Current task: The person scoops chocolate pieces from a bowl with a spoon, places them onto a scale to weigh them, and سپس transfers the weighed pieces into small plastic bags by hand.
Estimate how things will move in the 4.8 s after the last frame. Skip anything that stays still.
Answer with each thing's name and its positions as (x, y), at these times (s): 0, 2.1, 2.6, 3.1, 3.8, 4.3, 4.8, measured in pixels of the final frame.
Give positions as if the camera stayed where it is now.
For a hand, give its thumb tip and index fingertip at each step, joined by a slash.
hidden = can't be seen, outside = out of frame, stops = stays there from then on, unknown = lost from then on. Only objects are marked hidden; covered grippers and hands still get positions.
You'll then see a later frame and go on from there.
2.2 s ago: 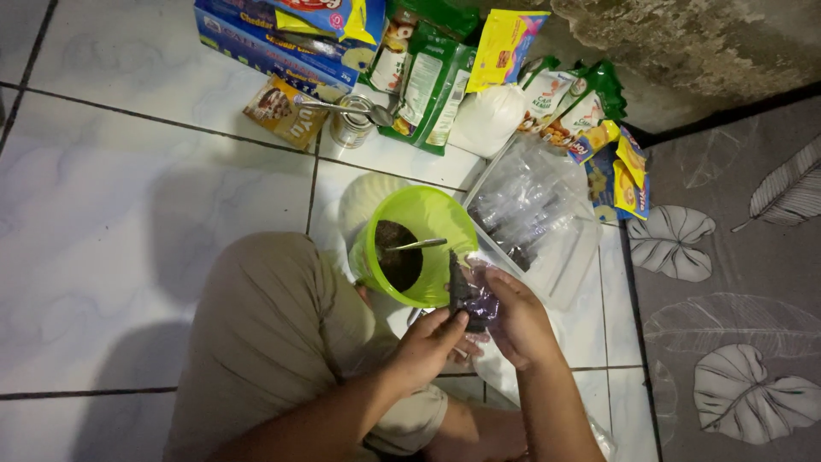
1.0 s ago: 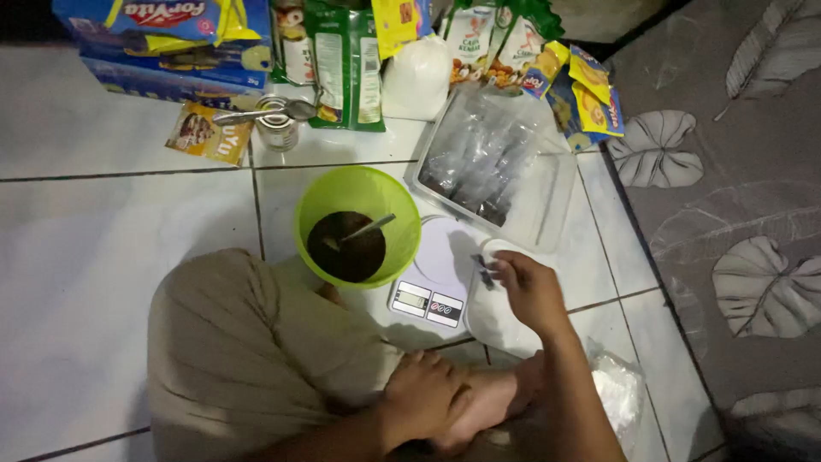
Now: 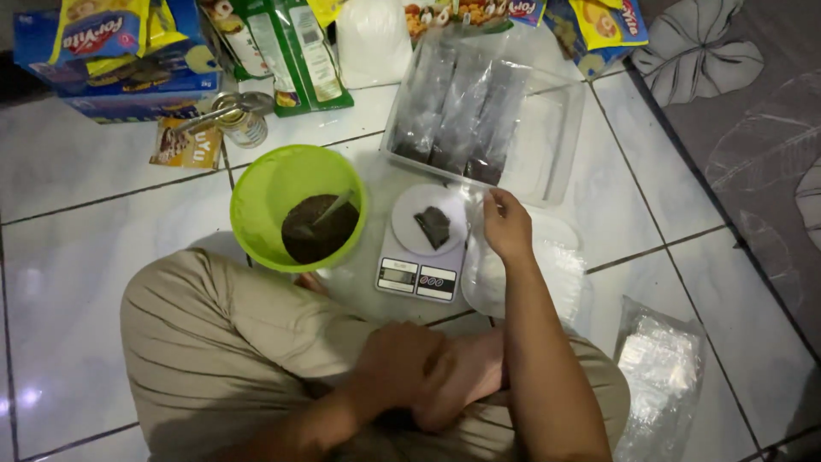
small clear plastic bag of chocolate pieces: (436, 225) (492, 149) (485, 165) (488, 160) hidden hidden hidden
small clear plastic bag for chocolate pieces: hidden hidden hidden hidden (510, 274) (418, 296) (428, 307)
right hand: (488, 195)/(488, 192) (516, 142)/(504, 139) (495, 154)/(488, 152) (517, 245)/(534, 239) (514, 262)/(504, 271) (434, 318)/(442, 285) (437, 302)/(440, 280)

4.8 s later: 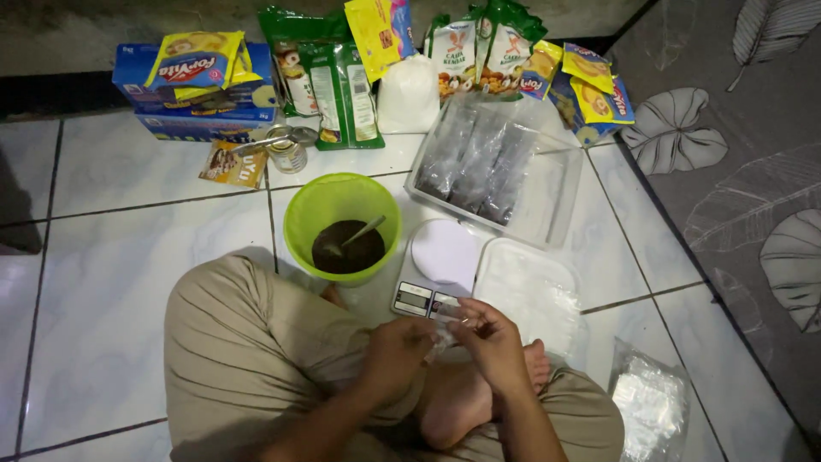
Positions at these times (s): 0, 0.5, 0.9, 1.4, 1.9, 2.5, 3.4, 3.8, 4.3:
small clear plastic bag for chocolate pieces: (445, 327) (446, 335) (443, 342) (437, 325) (449, 332) (319, 233) (289, 209) (288, 206) (301, 213)
left hand: (435, 337)/(439, 331) (436, 337)/(441, 332) (434, 334)/(440, 328) (417, 317)/(415, 308) (440, 335)/(449, 332) (306, 244)/(298, 238) (279, 204)/(275, 204) (276, 204)/(273, 202) (281, 210)/(280, 204)
right hand: (454, 323)/(458, 304) (458, 329)/(449, 312) (455, 336)/(448, 323) (466, 318)/(442, 323) (467, 325)/(448, 330) (478, 292)/(459, 284) (380, 252)/(391, 254) (358, 251)/(372, 256) (356, 227)/(359, 232)

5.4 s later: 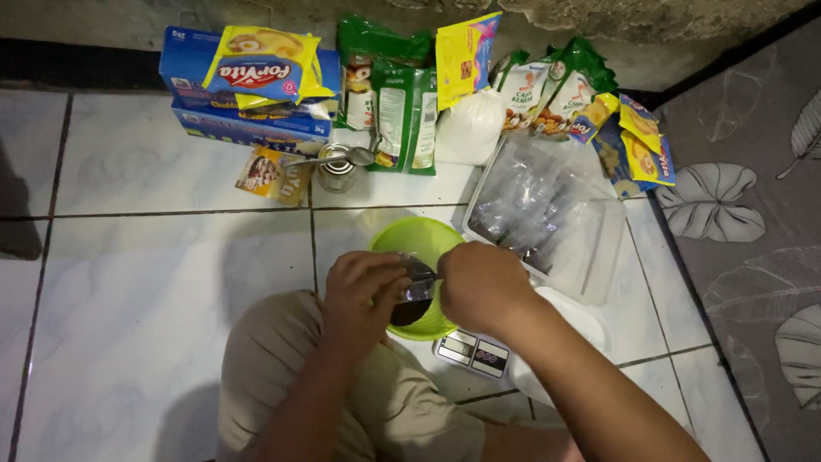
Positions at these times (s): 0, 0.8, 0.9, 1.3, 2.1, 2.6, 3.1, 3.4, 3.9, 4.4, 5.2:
small clear plastic bag for chocolate pieces: (416, 281) (381, 268) (381, 272) (384, 270) (401, 274) (407, 273) (399, 277) (382, 268) (466, 326) (538, 378) (549, 348)
metal spoon: (428, 277) (402, 284) (400, 289) (401, 287) (470, 265) (454, 268) (440, 258) (444, 264) (407, 280) stops
left hand: (404, 277)/(403, 267) (352, 264)/(351, 260) (359, 266)/(358, 263) (365, 266)/(364, 262) (390, 276)/(381, 265) (396, 269)/(392, 262) (389, 263)/(386, 259) (360, 259)/(359, 248) (473, 324)/(474, 311) (471, 375)/(483, 364) (512, 455)/(511, 440)
right hand: (448, 288)/(455, 286) (424, 269)/(427, 269) (408, 276)/(410, 274) (404, 287)/(408, 285) (491, 271)/(481, 269) (471, 271)/(460, 269) (473, 269)/(475, 274) (473, 273)/(461, 271) (554, 336)/(492, 284) (581, 354)/(529, 331) (566, 334)/(553, 327)

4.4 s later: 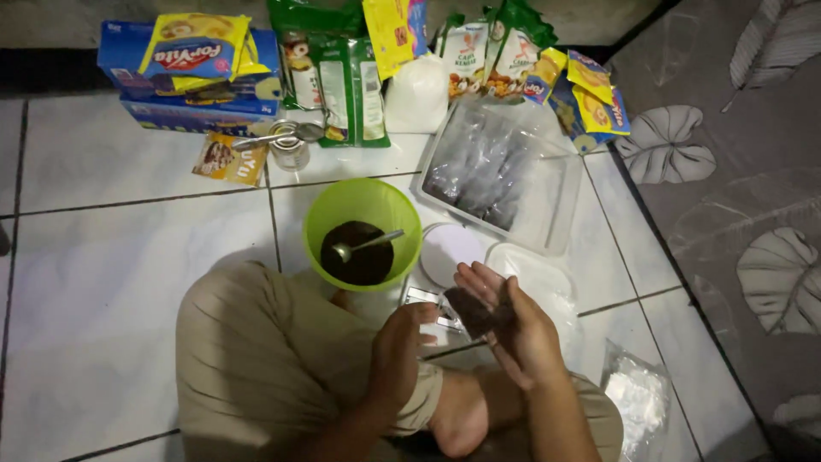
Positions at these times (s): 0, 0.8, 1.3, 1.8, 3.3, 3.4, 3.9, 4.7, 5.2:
small clear plastic bag for chocolate pieces: (478, 309) (501, 290) (453, 261) (454, 260) (482, 251) (486, 268) (428, 271) (408, 255) (409, 256)
left hand: (416, 314)/(432, 306) (468, 389)/(468, 377) (472, 374)/(464, 370) (467, 376)/(455, 373) (461, 367)/(458, 361) (447, 345)/(451, 335) (415, 286)/(414, 281) (401, 280)/(420, 291) (402, 281)/(420, 290)
right hand: (511, 279)/(469, 268) (514, 274)/(505, 271) (482, 250)/(480, 241) (510, 247)/(508, 238) (503, 259)/(501, 262) (513, 262)/(512, 266) (427, 240)/(412, 229) (406, 220)/(389, 222) (411, 224)/(393, 224)

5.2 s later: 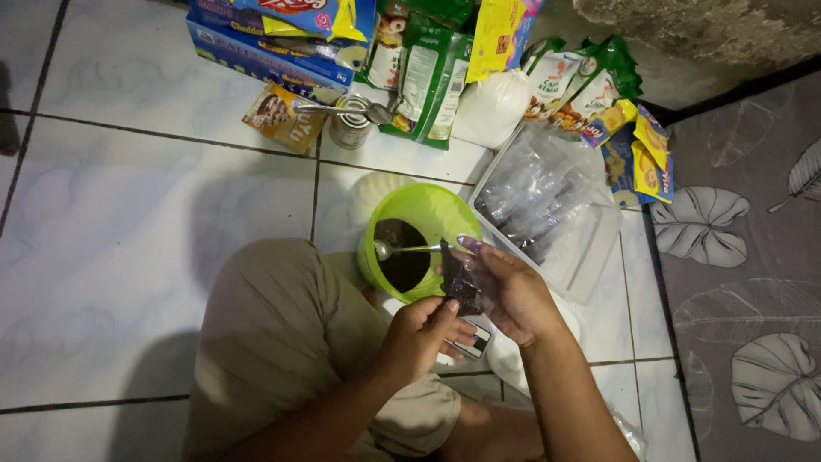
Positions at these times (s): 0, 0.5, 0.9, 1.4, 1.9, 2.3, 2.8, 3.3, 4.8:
small clear plastic bag for chocolate pieces: (467, 280) (467, 280) (471, 278) (494, 310) (534, 304) (488, 279) (488, 278) (488, 278) (490, 334)
left hand: (455, 303)/(467, 315) (455, 304)/(466, 318) (454, 305)/(466, 303) (470, 320)/(473, 301) (484, 389)/(482, 385) (494, 420)/(495, 399) (495, 421)/(483, 407) (493, 419)/(481, 408) (489, 346)/(479, 311)
right hand: (484, 250)/(460, 243) (484, 250)/(459, 242) (492, 257)/(472, 242) (521, 333)/(524, 290) (570, 297)/(558, 293) (521, 274)/(514, 272) (542, 279)/(525, 286) (544, 282)/(529, 282) (534, 310)/(529, 289)

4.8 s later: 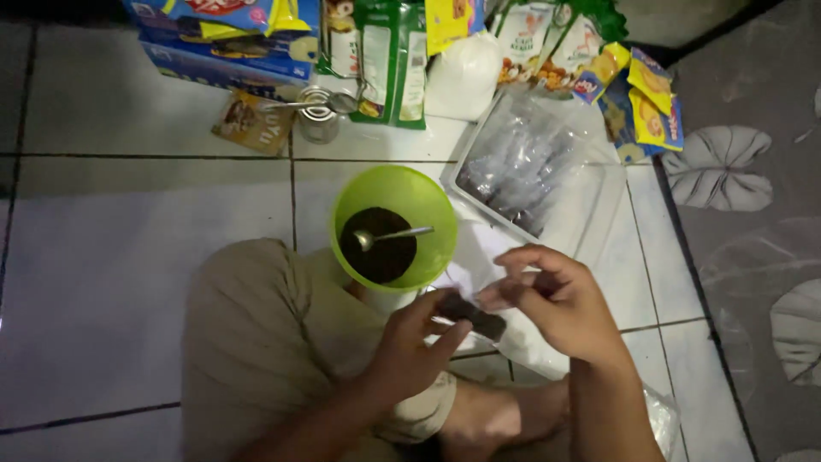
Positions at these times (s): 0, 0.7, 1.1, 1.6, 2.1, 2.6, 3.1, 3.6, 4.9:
small clear plastic bag for chocolate pieces: (475, 313) (438, 262) (438, 261) (438, 262) (437, 262) (439, 261) (439, 272) (512, 267) (485, 261)
left hand: (465, 325)/(456, 291) (416, 274)/(438, 295) (417, 274)/(439, 294) (418, 275)/(440, 294) (417, 275)/(438, 294) (417, 276)/(440, 292) (420, 281)/(428, 265) (487, 393)/(492, 389) (492, 399)/(485, 397)
right hand: (507, 283)/(500, 261) (441, 227)/(414, 227) (438, 228)/(413, 227) (440, 229)/(416, 225) (441, 229)/(416, 226) (442, 230)/(417, 226) (461, 278)/(453, 239) (549, 257)/(535, 259) (533, 256)/(523, 260)

